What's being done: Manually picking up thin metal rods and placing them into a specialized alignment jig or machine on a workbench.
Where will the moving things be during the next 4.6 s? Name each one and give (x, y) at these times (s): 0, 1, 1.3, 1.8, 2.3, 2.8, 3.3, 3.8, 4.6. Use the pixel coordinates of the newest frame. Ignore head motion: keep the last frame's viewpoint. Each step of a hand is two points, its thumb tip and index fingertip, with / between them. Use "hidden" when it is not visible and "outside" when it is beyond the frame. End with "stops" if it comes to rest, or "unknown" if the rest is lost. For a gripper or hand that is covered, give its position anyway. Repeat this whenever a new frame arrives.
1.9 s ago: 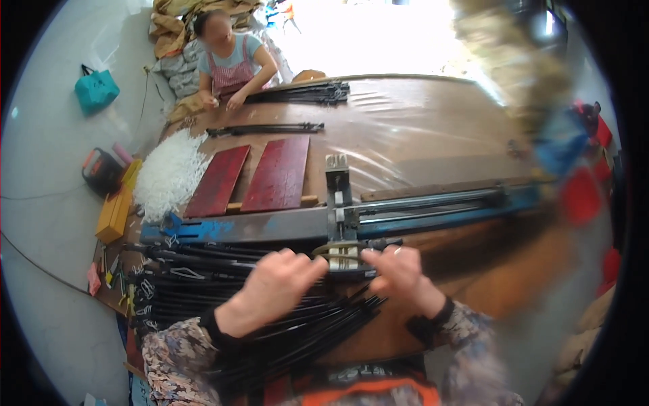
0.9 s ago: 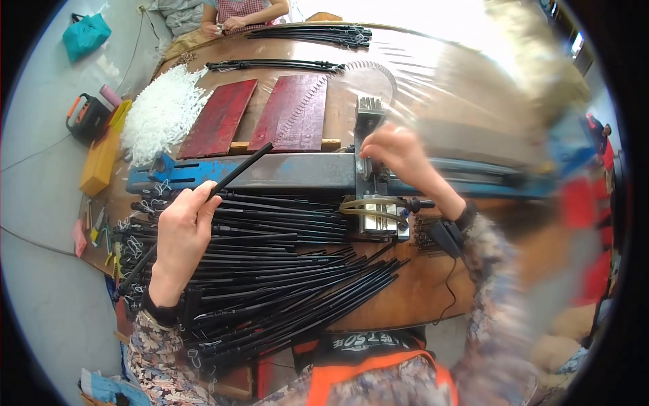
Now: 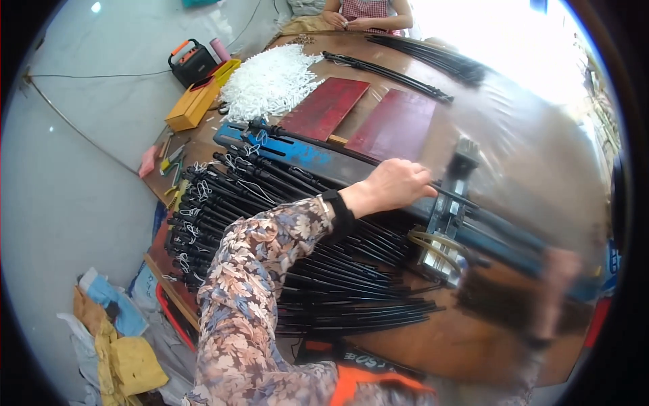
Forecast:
black umbrella shaft: (355, 155) (345, 164) (342, 159) (363, 130) (413, 85) (413, 85) hidden hidden hidden
black umbrella shaft: hidden hidden hidden hidden (329, 308) (378, 313) (433, 307) (455, 262) (440, 244)
long thin coil spring: hidden hidden hidden hidden hidden (522, 329) (536, 341) (535, 348) (514, 359)
metal sliding carriage of the jig: (558, 259) (570, 272) stops
black valve lever: (479, 263) (486, 259) (477, 257) (432, 245) stops
left hand: (429, 189)/(424, 183) (426, 190)/(414, 187) (424, 186)/(412, 183) (389, 225)/(388, 219) (374, 304)/(381, 297) (408, 321)/(427, 309) (445, 316)/(468, 305) (466, 288)/(483, 287) (452, 261)/(473, 263)
right hand: (554, 256)/(554, 254) (482, 281)/(491, 264) (473, 268)/(478, 257) (466, 339)/(464, 330) (456, 317)/(456, 311) (469, 317)/(464, 308) (490, 320)/(495, 307) (490, 308)/(511, 293) (487, 297)/(497, 288)

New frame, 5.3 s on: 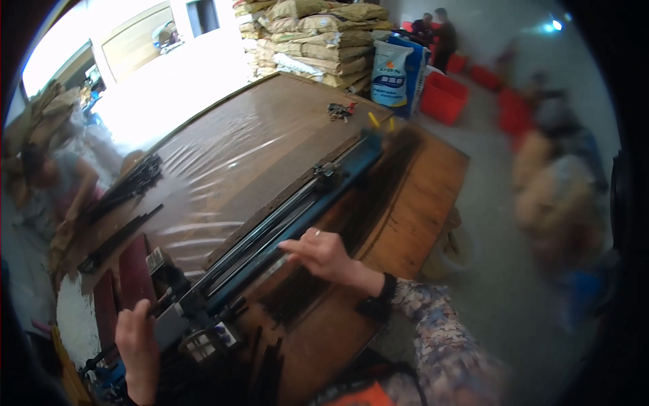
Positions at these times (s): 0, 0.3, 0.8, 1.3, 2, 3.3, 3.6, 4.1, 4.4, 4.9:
black umbrella shaft: (132, 330) (92, 340) (88, 401) (107, 364) (119, 344) (110, 331) (87, 313) (118, 228) (118, 228) hidden
black umbrella shaft: hidden hidden hidden hidden hidden hidden hidden outside (245, 395) (181, 328)
long thin coil spring: (294, 256) (140, 197) (92, 273) (179, 289) hidden hidden hidden hidden hidden hidden
long thin coil spring: hidden hidden hidden hidden hidden hidden hidden (339, 282) (384, 263) (386, 251)
metal sliding carriage of the jig: (328, 176) (328, 176) (328, 176) (308, 193) (321, 201) (331, 196) stops
left hand: (147, 322)/(145, 307) (99, 334)/(91, 322) (95, 390)/(86, 379) (123, 354)/(116, 345) (169, 312)/(164, 320) (117, 324)/(115, 321) outside (266, 382)/(256, 383) (291, 368)/(281, 370) (222, 325)/(232, 299)
right hand: (285, 258)/(278, 246) (192, 283)/(193, 280) (155, 307)/(159, 298) (274, 219)/(272, 218) (303, 223)/(296, 217) (298, 342)/(285, 334) (291, 327)/(289, 323) (300, 342)/(301, 338) (319, 337)/(315, 332) (344, 251)/(346, 229)

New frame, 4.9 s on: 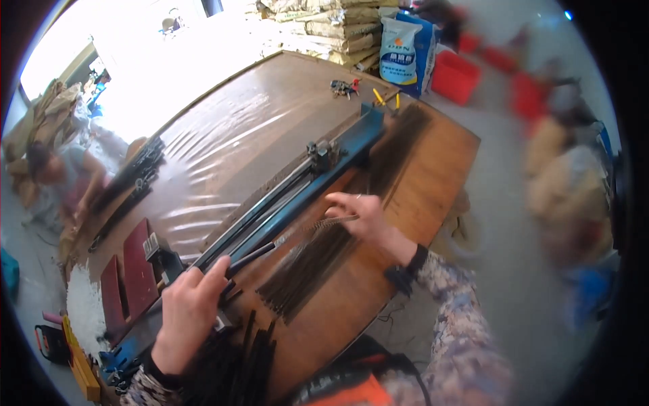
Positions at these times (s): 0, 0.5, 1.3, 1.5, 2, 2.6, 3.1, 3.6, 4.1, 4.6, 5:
black umbrella shaft: (193, 289) (191, 297) (193, 313) (160, 318) (151, 340) (126, 375) (132, 369) (150, 315) (152, 319) (156, 319) (149, 323)
long thin coil spring: (360, 215) (356, 235) (353, 247) (311, 252) (249, 274) (106, 258) (122, 256) hidden hidden hidden hidden
metal sliding carriage of the jig: (322, 155) (322, 155) (322, 155) (322, 155) (322, 155) (322, 155) (322, 155) (302, 185) (297, 191) (316, 173) (316, 173)
left hand: (226, 285)/(233, 260) (224, 296)/(229, 278) (221, 308)/(226, 296) (187, 312)/(191, 298) (158, 330)/(157, 324) (118, 375)/(112, 371) (126, 364)/(119, 358) (175, 295)/(170, 300) (177, 296)/(171, 298) (172, 298)/(168, 304) (172, 298)/(167, 303)
right hand: (326, 218)/(327, 198) (284, 259)/(278, 242) (288, 257)/(279, 238) (283, 271)/(272, 256) (240, 273)/(229, 258) (156, 284)/(158, 284) (192, 266)/(190, 265) (289, 193)/(292, 193) (284, 203)/(282, 199) (262, 282)/(249, 273) (253, 290)/(241, 283)

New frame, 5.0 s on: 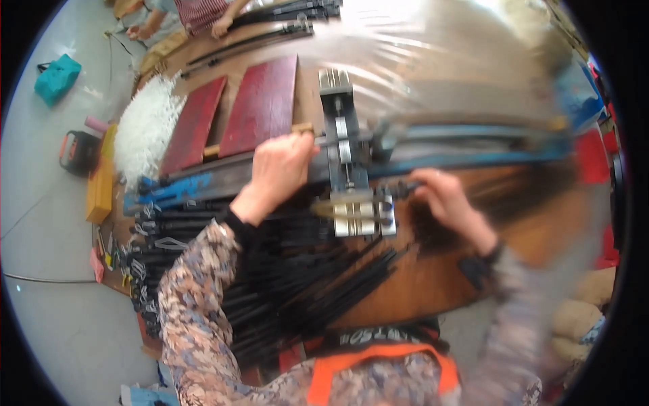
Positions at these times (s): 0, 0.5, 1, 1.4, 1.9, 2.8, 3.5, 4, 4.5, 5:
black umbrella shaft: (238, 162) (235, 163) (207, 164) (208, 147) (214, 108) stops
black umbrella shaft: hidden hidden hidden hidden hidden (342, 269) (348, 276) (405, 190) (407, 178) (334, 196)
long thin coil spring: hidden hidden hidden hidden hidden (517, 239) (516, 238) (540, 227) (527, 227) (491, 199)
black valve lever: (408, 188) (420, 195) stops
left hand: (318, 149)/(307, 151) (265, 156)/(275, 146) (242, 176)/(257, 168) (240, 176)/(245, 163) (248, 248)/(233, 240) (392, 270)/(387, 262) (385, 264)/(391, 250) (430, 198)/(462, 176) (430, 189)/(456, 176) (362, 183)/(401, 170)
right hand: (420, 198)/(415, 182) (422, 221)/(421, 211) (423, 218)/(420, 209) (427, 222)/(424, 214) (435, 225)/(432, 218) (430, 260)/(438, 250) (442, 245)/(460, 212) (488, 196)/(499, 175) (492, 192)/(505, 171) (465, 193)/(476, 169)

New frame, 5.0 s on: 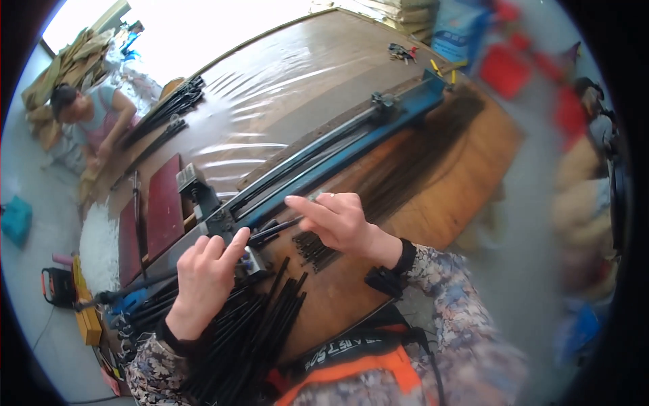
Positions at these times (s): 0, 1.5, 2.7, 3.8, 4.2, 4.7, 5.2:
black umbrella shaft: (137, 218) (137, 218) (137, 218) (137, 218) (137, 218) (131, 208) (147, 202)
black umbrella shaft: (188, 269) (151, 316) (178, 256) (190, 243) (140, 233) (131, 217) (122, 200)
long thin coil spring: (340, 201) (124, 174) hidden hidden hidden hidden hidden
metal sliding carriage of the jig: (383, 107) (383, 107) (375, 125) (379, 109) stops
black valve lever: (271, 235) (271, 235) (271, 235) (285, 232) (258, 227) stops
left hand: (217, 249)/(233, 227) (117, 314)/(110, 302) (207, 234)/(203, 236) (200, 230)/(192, 235) (147, 239)/(142, 226) (143, 233)/(140, 230) (147, 241)/(143, 229)
right hand: (310, 211)/(303, 187) (195, 216)/(195, 213) (368, 127)/(365, 125) (306, 233)/(301, 224) (349, 252)/(354, 250) (444, 227)/(449, 227) (469, 243)/(471, 237)

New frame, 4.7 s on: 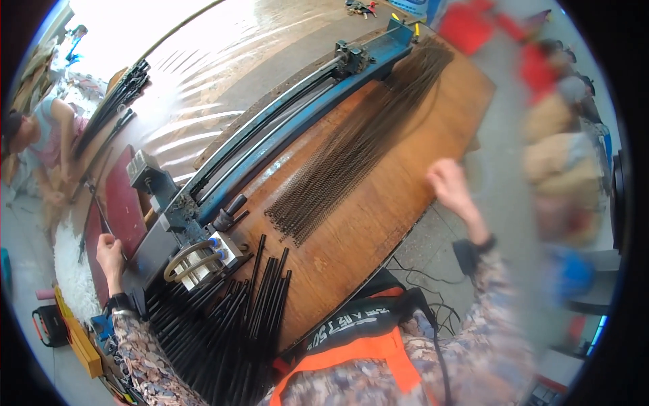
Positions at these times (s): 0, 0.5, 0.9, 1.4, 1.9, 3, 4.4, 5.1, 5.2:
black umbrella shaft: (101, 213) (116, 200) stops
black umbrella shaft: (102, 224) (90, 214) stops
black umbrella shaft: hidden hidden hidden hidden (260, 342) (256, 327) (156, 265) (101, 356) (105, 359)
long thin coil spring: hidden hidden hidden hidden (355, 178) (393, 185) (341, 164) (97, 200) (97, 213)
left hand: (119, 237)/(115, 235) (124, 245)/(118, 232) (256, 320)/(251, 318) (269, 300)/(263, 301) (276, 302)/(270, 297) (302, 294)/(296, 288) (184, 249)/(188, 230) (107, 336)/(97, 327) (113, 339)/(103, 330)
right hand: (431, 180)/(435, 179) (454, 194)/(455, 188) (373, 208)/(375, 197) (320, 236)/(309, 239) (317, 245)/(309, 239) (324, 249)/(312, 231) (279, 190)/(266, 161) (158, 226)/(156, 218) (166, 226)/(162, 219)

